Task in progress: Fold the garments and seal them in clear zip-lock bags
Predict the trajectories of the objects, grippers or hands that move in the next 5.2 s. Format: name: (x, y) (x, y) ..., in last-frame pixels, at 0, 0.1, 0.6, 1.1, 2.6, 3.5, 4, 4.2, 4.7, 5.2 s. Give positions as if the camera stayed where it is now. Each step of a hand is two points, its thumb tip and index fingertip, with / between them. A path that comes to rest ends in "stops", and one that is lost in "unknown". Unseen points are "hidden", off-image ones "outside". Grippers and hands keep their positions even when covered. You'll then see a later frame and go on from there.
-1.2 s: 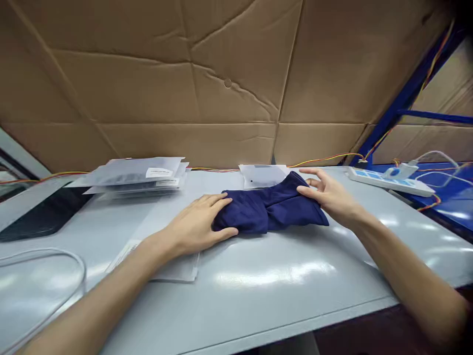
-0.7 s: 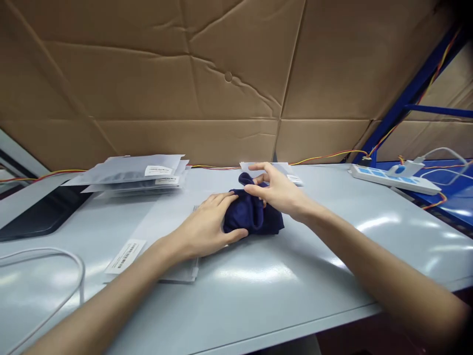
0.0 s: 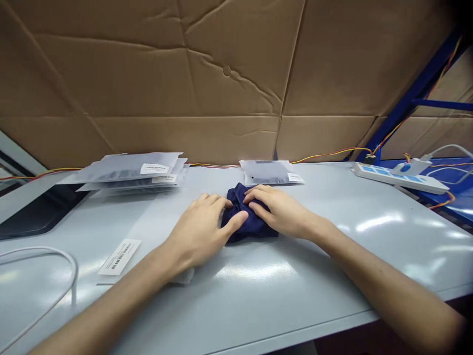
navy blue garment: (248, 215) (248, 217) (262, 248) (263, 245) (243, 244) (227, 245) (228, 223) (222, 217) stops
clear zip-lock bag with label: (154, 232) (154, 232) (154, 232) (183, 242) (197, 218) (199, 207) (222, 189) (219, 189) (217, 185) (217, 189)
left hand: (244, 212)/(234, 212) (249, 221)/(237, 213) (241, 215)/(245, 213) (221, 220)/(211, 214) (234, 221)/(228, 226) (229, 201)/(225, 205) (203, 209)/(203, 212) (204, 208)/(207, 213) (197, 206)/(199, 207) (188, 203)/(192, 205)
right hand: (252, 204)/(243, 207) (250, 208)/(241, 208) (254, 216)/(245, 204) (265, 218)/(261, 218) (248, 208)/(245, 214) (241, 230)/(235, 239) (221, 242)/(218, 213) (214, 225)/(212, 203) (233, 203)/(237, 206) (251, 203)/(241, 196)

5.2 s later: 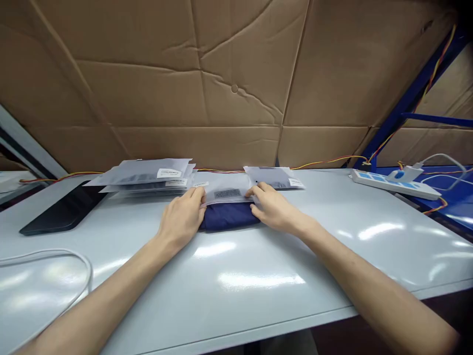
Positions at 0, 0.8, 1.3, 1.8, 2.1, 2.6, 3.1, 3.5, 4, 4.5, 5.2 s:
navy blue garment: (229, 215) (229, 212) (229, 204) (231, 199) (230, 195) (228, 192) (225, 192) (231, 194) (226, 225) (221, 216) (237, 225)
clear zip-lock bag with label: (225, 191) (224, 194) (225, 193) (225, 193) (227, 194) (225, 194) (223, 191) (234, 193) (228, 226) (220, 221) (237, 233)
left hand: (199, 204)/(202, 206) (214, 213)/(208, 207) (215, 212)/(212, 209) (202, 222)/(215, 214) (220, 216)/(220, 215) (223, 217)/(226, 222) (219, 208)/(220, 212) (223, 214)/(226, 217) (234, 237)/(239, 226) (229, 224)/(228, 211) (240, 227)/(241, 215)
right hand: (256, 205)/(246, 198) (249, 216)/(246, 201) (254, 203)/(251, 196) (260, 195)/(248, 189) (236, 224)/(229, 210) (228, 222)/(229, 220) (241, 204)/(242, 208) (260, 186)/(259, 191) (254, 193)/(253, 191) (280, 181)/(282, 184) (283, 193)/(282, 190)

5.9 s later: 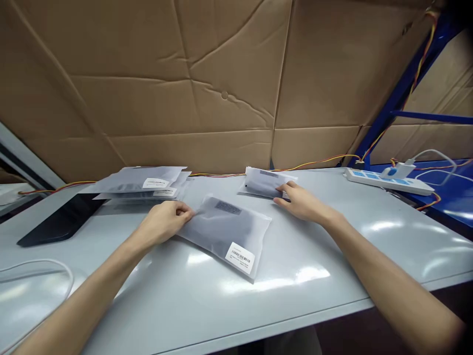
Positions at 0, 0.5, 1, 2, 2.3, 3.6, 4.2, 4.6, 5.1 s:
clear zip-lock bag with label: (223, 233) hidden hidden (134, 170) stops
clear zip-lock bag with label: (268, 183) (268, 183) (268, 183) (263, 186) (248, 202) (254, 231) (244, 221) (237, 213) (230, 207)
navy blue garment: (266, 183) (266, 184) (266, 183) (261, 186) (246, 198) (252, 228) (243, 218) (235, 208) (228, 204)
right hand: (276, 198)/(277, 194) (276, 199)/(277, 195) (276, 199)/(277, 196) (272, 202)/(272, 195) (255, 217)/(249, 215) (272, 192)/(272, 198) (263, 205)/(268, 212) (259, 215)/(266, 222) (256, 225)/(266, 231)

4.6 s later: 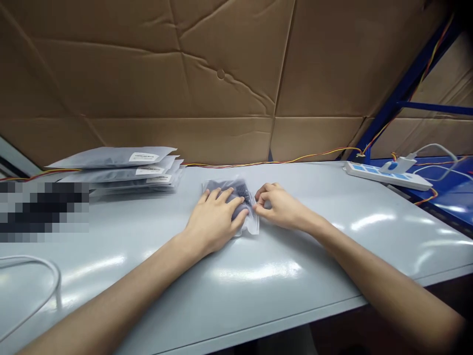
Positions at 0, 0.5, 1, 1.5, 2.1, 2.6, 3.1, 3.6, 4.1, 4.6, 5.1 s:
clear zip-lock bag with label: (232, 205) (224, 199) (233, 207) (239, 214) (241, 212) (218, 209) (212, 203) (191, 206) (185, 227) stops
navy blue garment: (230, 200) (223, 195) (230, 203) (236, 207) (258, 195) (271, 193) (264, 188) (262, 209) (261, 196) (257, 196) (266, 195)
left hand: (244, 210)/(242, 199) (237, 204)/(233, 194) (242, 214)/(240, 198) (254, 224)/(249, 201) (248, 214)/(238, 192) (228, 205)/(219, 195) (237, 206)/(232, 198) (239, 204)/(238, 193) (233, 197)/(231, 201) (239, 199)/(234, 199) (249, 192)/(254, 187)
right hand: (256, 208)/(263, 215) (252, 218)/(263, 225) (259, 200)/(255, 202) (253, 203)/(255, 206) (267, 193)/(273, 200) (289, 178)/(289, 177) (252, 197)/(264, 190) (260, 185)/(261, 191) (291, 172)/(293, 179) (282, 188)/(282, 186) (281, 190)/(282, 188)

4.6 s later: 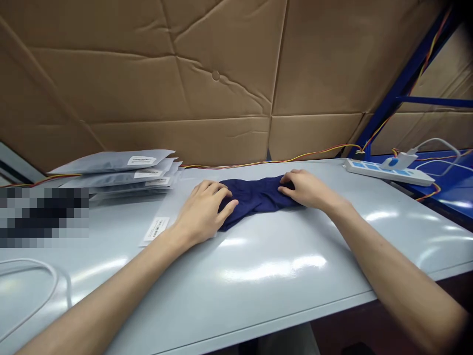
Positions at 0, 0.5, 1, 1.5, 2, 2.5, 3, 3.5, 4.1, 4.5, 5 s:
navy blue garment: (255, 196) (263, 194) (231, 203) (238, 199) (237, 198) (239, 198) (242, 199) (247, 209) (246, 210) (246, 215) (240, 246)
left hand: (236, 200)/(232, 200) (246, 192)/(252, 187) (167, 206)/(164, 198) (204, 194)/(200, 194) (199, 193)/(198, 195) (204, 197)/(206, 195) (198, 198)/(199, 196) (209, 199)/(198, 211) (224, 202)/(226, 195) (225, 203)/(227, 197) (218, 201)/(222, 200)
right hand: (280, 187)/(280, 186) (279, 190)/(280, 187) (279, 189)/(282, 188) (279, 187)/(281, 188) (281, 189)/(278, 190) (284, 189)/(282, 191) (286, 185)/(295, 190) (276, 183)/(288, 191) (282, 189)/(278, 186) (283, 189)/(279, 191) (286, 193)/(280, 194)

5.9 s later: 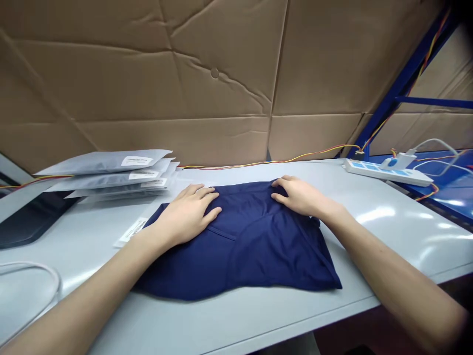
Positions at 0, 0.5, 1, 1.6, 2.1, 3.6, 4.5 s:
navy blue garment: (240, 241) (241, 240) (240, 240) (239, 241) (239, 234) (243, 221) (237, 208)
left hand: (220, 207)/(219, 197) (219, 207)/(218, 196) (219, 207)/(218, 195) (215, 196)/(215, 192) (212, 179)/(210, 178) (214, 213)/(219, 206) (179, 194)/(178, 196)
right hand: (273, 194)/(271, 190) (272, 195)/(270, 190) (273, 194)/(273, 189) (278, 181)/(273, 178) (285, 174)/(281, 176) (286, 182)/(283, 186) (301, 187)/(295, 189)

